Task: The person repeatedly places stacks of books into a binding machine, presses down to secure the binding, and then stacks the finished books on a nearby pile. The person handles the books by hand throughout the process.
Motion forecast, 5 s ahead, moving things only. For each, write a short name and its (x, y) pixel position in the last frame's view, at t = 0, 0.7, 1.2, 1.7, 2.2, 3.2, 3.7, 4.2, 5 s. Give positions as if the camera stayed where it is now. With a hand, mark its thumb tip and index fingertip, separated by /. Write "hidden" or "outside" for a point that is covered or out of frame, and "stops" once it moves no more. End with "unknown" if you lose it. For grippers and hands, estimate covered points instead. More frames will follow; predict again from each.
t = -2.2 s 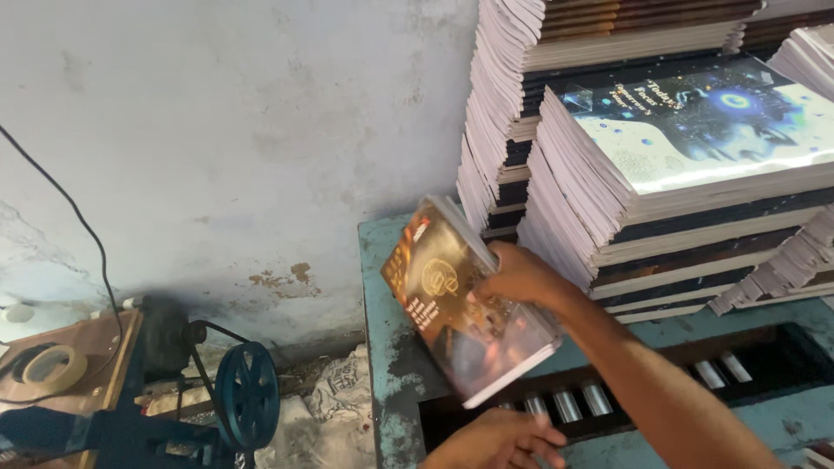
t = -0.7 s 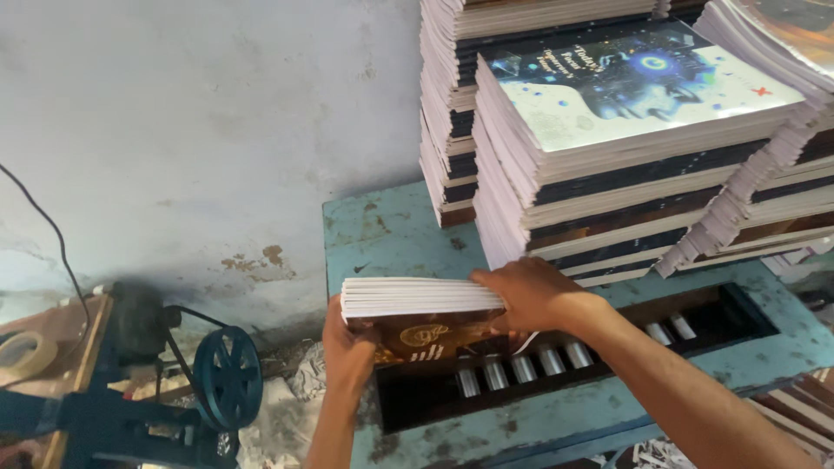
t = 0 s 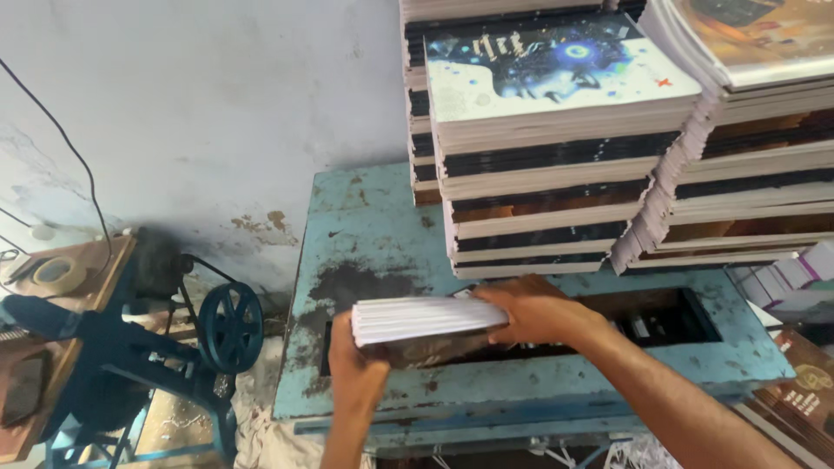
bundle of brown notebooks: (433, 328) (471, 297) (588, 307) (574, 308) (571, 313) (535, 313) (543, 318) (545, 317) (541, 310)
left hand: (376, 348)/(369, 314) (403, 320)/(400, 275) (537, 331)/(527, 296) (540, 333)/(524, 306) (527, 323)/(516, 295) (546, 334)/(533, 300) (546, 335)/(532, 303) (544, 330)/(530, 299) (542, 329)/(527, 297)
right hand: (493, 344)/(473, 298) (534, 315)/(518, 273) (658, 299)/(619, 262) (635, 303)/(614, 274) (625, 320)/(608, 284) (563, 326)/(558, 288) (589, 383)/(588, 384) (553, 450)/(546, 441) (535, 433)/(532, 422)

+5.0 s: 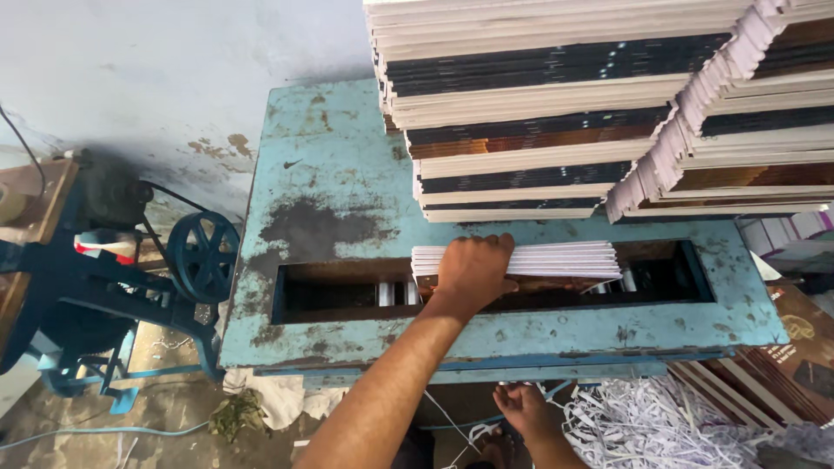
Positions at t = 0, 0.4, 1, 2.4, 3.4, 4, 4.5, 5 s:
right hand: (508, 386)/(506, 375) (521, 402)/(509, 391) (554, 289)/(554, 244) (518, 299)/(529, 261) (512, 297)/(529, 261) stops

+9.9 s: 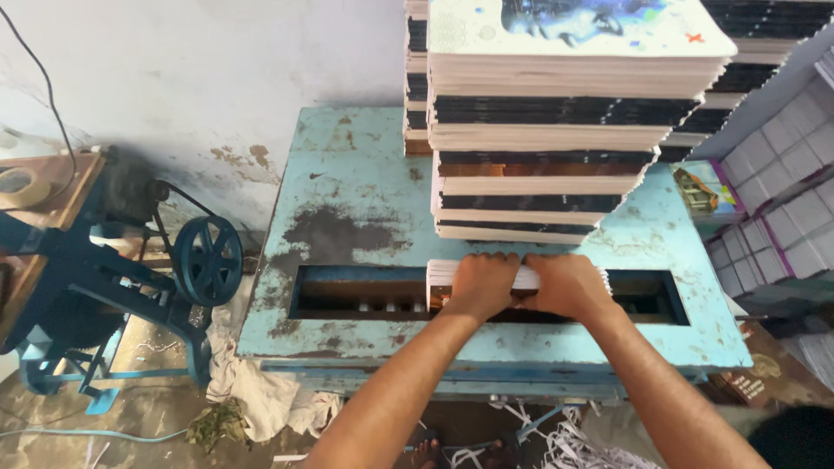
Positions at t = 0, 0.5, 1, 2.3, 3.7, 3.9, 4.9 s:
bundle of brown notebooks: (517, 283) (528, 285) (538, 287) (575, 270) outside outside (551, 11)
tall stack of mixed notebooks: (554, 115) (554, 115) (554, 115) (554, 115) (554, 115) (554, 115) (521, 172)
left hand: (517, 301)/(510, 270) (518, 308)/(516, 248) (523, 304)/(511, 276) (549, 287)/(537, 256) outside outside (435, 165)/(451, 171)
right hand: (514, 303)/(534, 274) (518, 306)/(532, 274) (521, 307)/(538, 276) (606, 318)/(625, 246) outside outside/(679, 1) (593, 179)/(572, 185)

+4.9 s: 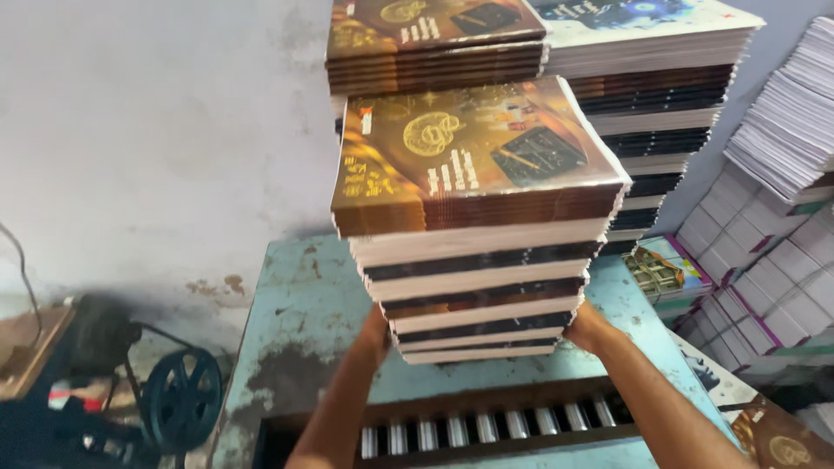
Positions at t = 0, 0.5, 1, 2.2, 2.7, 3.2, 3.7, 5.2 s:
bundle of brown notebooks: (476, 154) (466, 172) (437, 183) (702, 194) (741, 170) (768, 146) (707, 124) (707, 124)
tall stack of mixed notebooks: (480, 284) (470, 291) (457, 300) (686, 326) (711, 314) (717, 296) (647, 290) (647, 290)
bundle of brown notebooks: (437, 36) (437, 36) (437, 36) (437, 36) (437, 36) (437, 36) (437, 36) (425, 22)
left hand: (394, 290)/(413, 288) (415, 314)/(415, 299) (414, 323)/(419, 313) (519, 309)/(531, 301) (530, 304)/(546, 298) (541, 311)/(535, 310) (388, 222)/(403, 224) (309, 77)/(326, 82)
right hand: (549, 286)/(531, 288) (550, 294)/(535, 293) (560, 289)/(544, 286) (769, 89)/(768, 85) (802, 48)/(819, 42) (787, 150)/(810, 148) (514, 327)/(530, 351) (428, 58)/outside

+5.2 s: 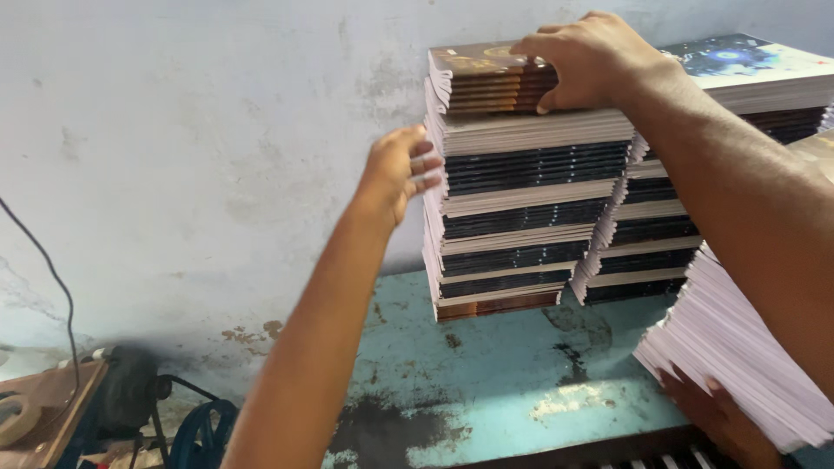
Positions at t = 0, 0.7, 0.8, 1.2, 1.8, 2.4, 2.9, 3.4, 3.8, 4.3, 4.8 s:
bundle of brown notebooks: (528, 76) (562, 86) (564, 97) (565, 121) (540, 220) (533, 350) (531, 355) (539, 361) (550, 377) (701, 437) (639, 451)
left hand: (418, 128)/(423, 131) (440, 46)/(440, 82) (444, 50)/(450, 89) (465, 110)/(473, 124) (439, 251)/(429, 236) (459, 387)/(449, 359) (465, 397)/(451, 353) (508, 368)/(497, 299) (509, 384)/(506, 364) (639, 454)/(630, 429) (607, 464)/(598, 440)
right hand: (541, 112)/(517, 47) (540, 134)/(532, 74) (537, 142)/(527, 83) (544, 167)/(550, 115) (615, 243)/(599, 228) (578, 369)/(582, 355) (585, 362)/(585, 354) (591, 371)/(584, 353) (600, 381)/(599, 368) (735, 435)/(723, 410) (685, 462)/(670, 435)

